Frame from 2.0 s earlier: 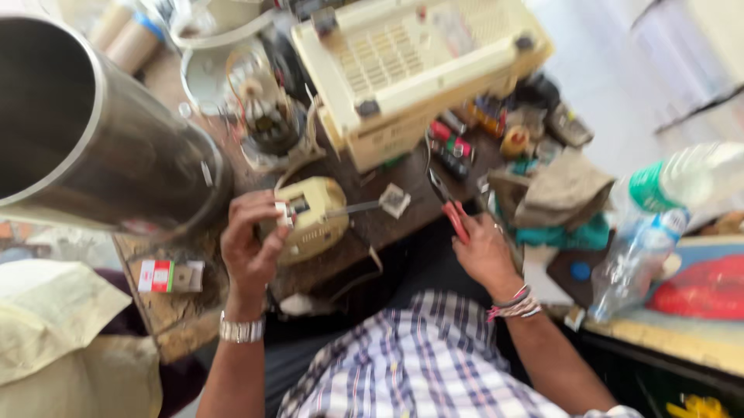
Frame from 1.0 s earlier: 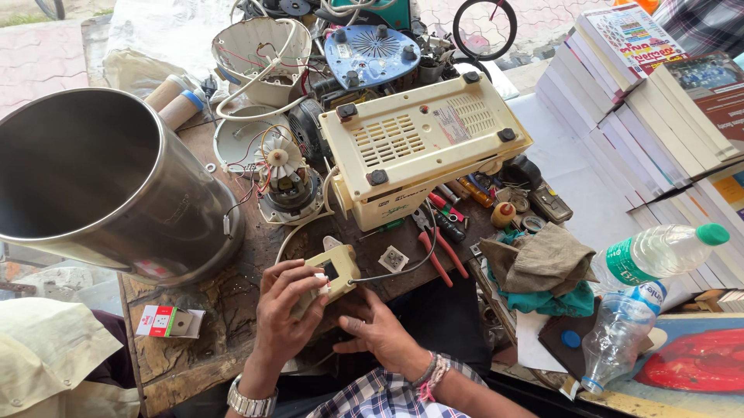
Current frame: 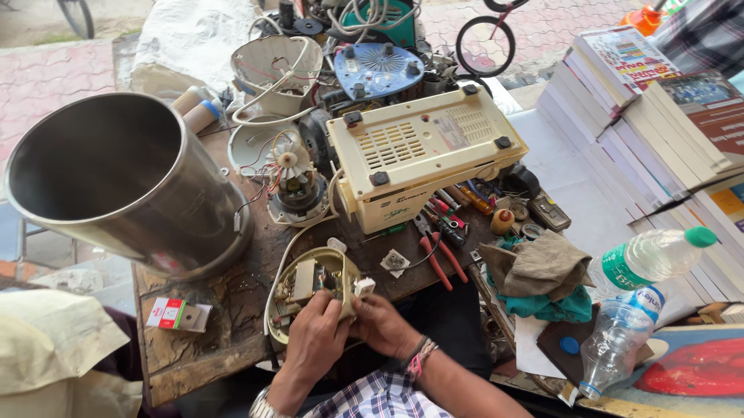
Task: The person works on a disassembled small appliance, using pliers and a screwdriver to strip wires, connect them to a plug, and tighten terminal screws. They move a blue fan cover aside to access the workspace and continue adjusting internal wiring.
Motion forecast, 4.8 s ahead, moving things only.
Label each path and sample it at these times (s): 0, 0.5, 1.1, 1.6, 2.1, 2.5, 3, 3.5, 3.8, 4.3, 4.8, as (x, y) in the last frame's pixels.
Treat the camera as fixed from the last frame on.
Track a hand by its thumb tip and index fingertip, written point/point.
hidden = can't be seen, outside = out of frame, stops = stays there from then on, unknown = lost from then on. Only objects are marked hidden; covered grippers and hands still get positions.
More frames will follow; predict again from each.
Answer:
small white socket: (364, 287) (361, 262) stops
left hand: (348, 321)/(338, 312) (358, 301)/(359, 295) (361, 302)/(360, 288) (355, 293)/(356, 277) (358, 298)/(356, 278) (352, 294)/(349, 283) (250, 249)/(247, 266) (267, 244)/(261, 258) (263, 246)/(258, 252) (262, 246)/(256, 255) (263, 248)/(257, 258)
right hand: (354, 300)/(341, 297) (377, 345)/(375, 326) (404, 350)/(399, 341) (400, 341)/(395, 335) (400, 337)/(395, 332) (399, 335)/(394, 330) (396, 336)/(391, 331) (405, 287)/(394, 273) (370, 174)/(375, 154) (359, 163)/(361, 143) (360, 164)/(361, 143)

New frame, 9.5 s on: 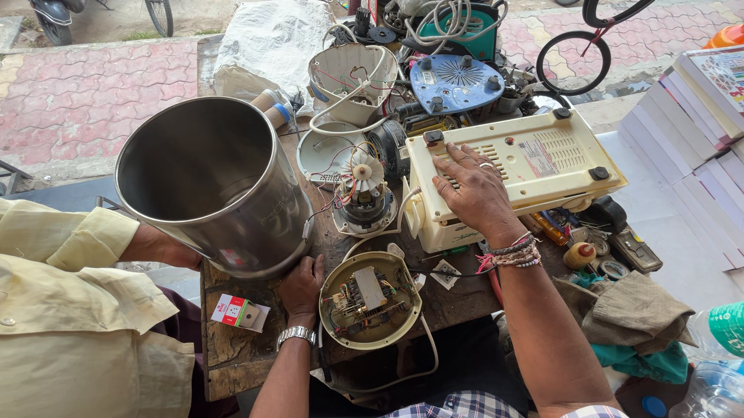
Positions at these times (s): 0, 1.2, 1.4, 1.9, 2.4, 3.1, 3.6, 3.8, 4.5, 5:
blue vented plastic cover: (456, 82) (456, 82) (456, 82) (459, 84) (456, 92) (476, 160) (473, 166) (475, 171) (493, 169) (493, 169)
right hand: (435, 181)/(437, 160) (436, 183)/(438, 162) (434, 187)/(436, 163) (492, 86)/(505, 83) (487, 92)/(492, 89) (541, 130)/(522, 125) (533, 139)/(517, 132) (540, 139)/(521, 134) (544, 120)/(540, 116) (460, 108)/(438, 102)

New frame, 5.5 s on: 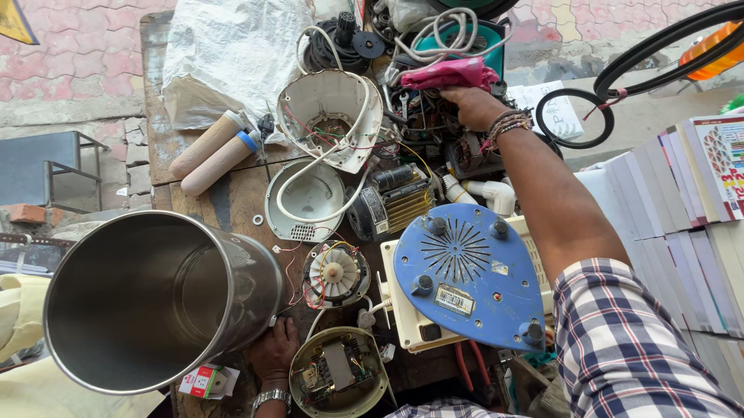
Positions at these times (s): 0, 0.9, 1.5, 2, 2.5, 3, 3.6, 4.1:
blue-handled wire cutters: hidden hidden hidden hidden (401, 87) (436, 145) (554, 223) outside
pink plastic bag: (449, 75) (441, 82) (440, 88) (443, 89) (426, 98) (426, 98) (426, 98) hidden
left hand: (291, 313)/(282, 316) (291, 317)/(283, 315) (292, 318)/(283, 316) (292, 314)/(281, 310) (293, 314)/(283, 311) (293, 314)/(285, 319) (291, 304)/(282, 313) (269, 343)/(265, 346)
right hand: (460, 108)/(432, 85) (409, 113)/(395, 110) (387, 112)/(379, 115) (390, 102)/(383, 94) (412, 71)/(409, 69) (416, 110)/(412, 90) (591, 272)/(600, 254) outside

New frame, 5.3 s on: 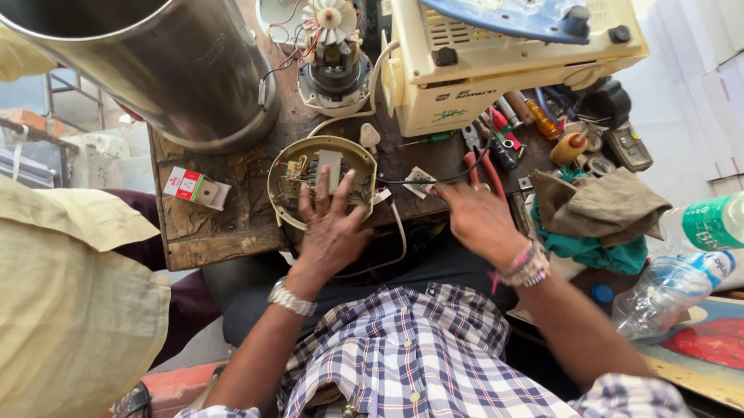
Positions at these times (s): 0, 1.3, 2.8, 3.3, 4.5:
round cream housing with circuit board: (322, 183) (324, 184) (318, 163) (316, 169) (316, 170)
small white socket: (381, 195) (381, 195) (381, 195) (356, 211) (356, 214)
blue-handled wire cutters: hidden hidden hidden (375, 211) (396, 195)
left hand: (364, 229)/(364, 216) (378, 207)/(380, 193) (286, 156)/(258, 139) (356, 216)/(357, 211) (366, 220)/(366, 213)
right hand: (459, 209)/(435, 186) (394, 182)/(398, 166) (395, 199)/(384, 192) (397, 220)/(393, 209) (399, 214)/(383, 187)

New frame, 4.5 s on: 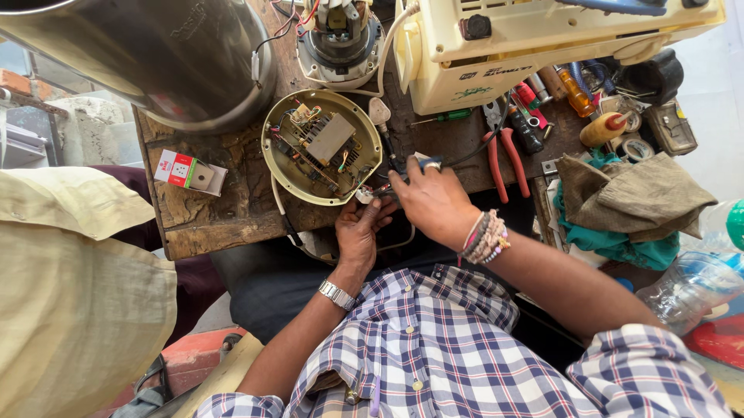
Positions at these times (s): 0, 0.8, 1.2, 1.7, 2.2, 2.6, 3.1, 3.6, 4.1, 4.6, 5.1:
blue-handled wire cutters: (409, 176) (402, 157) (420, 156) (417, 204) (407, 197) (395, 200) (430, 189) (393, 180) (391, 178) (391, 170) (401, 184)
left hand: (376, 201)/(375, 193) (378, 201)/(375, 188) (378, 200)/(374, 188) (375, 202)/(375, 191) (375, 203)/(376, 193) (374, 204)/(376, 193) (366, 203)/(375, 195) (375, 200)/(374, 188) (377, 209)/(371, 200) (374, 179)/(370, 174) (375, 186)/(365, 183)
right hand: (411, 197)/(395, 168) (399, 194)/(391, 166) (395, 199)/(408, 182) (393, 202)/(401, 205) (408, 209)/(402, 202) (406, 214)/(407, 201) (420, 190)/(415, 183) (378, 190)/(387, 173) (376, 187)/(386, 170) (384, 171)/(394, 150) (394, 192)/(397, 172)

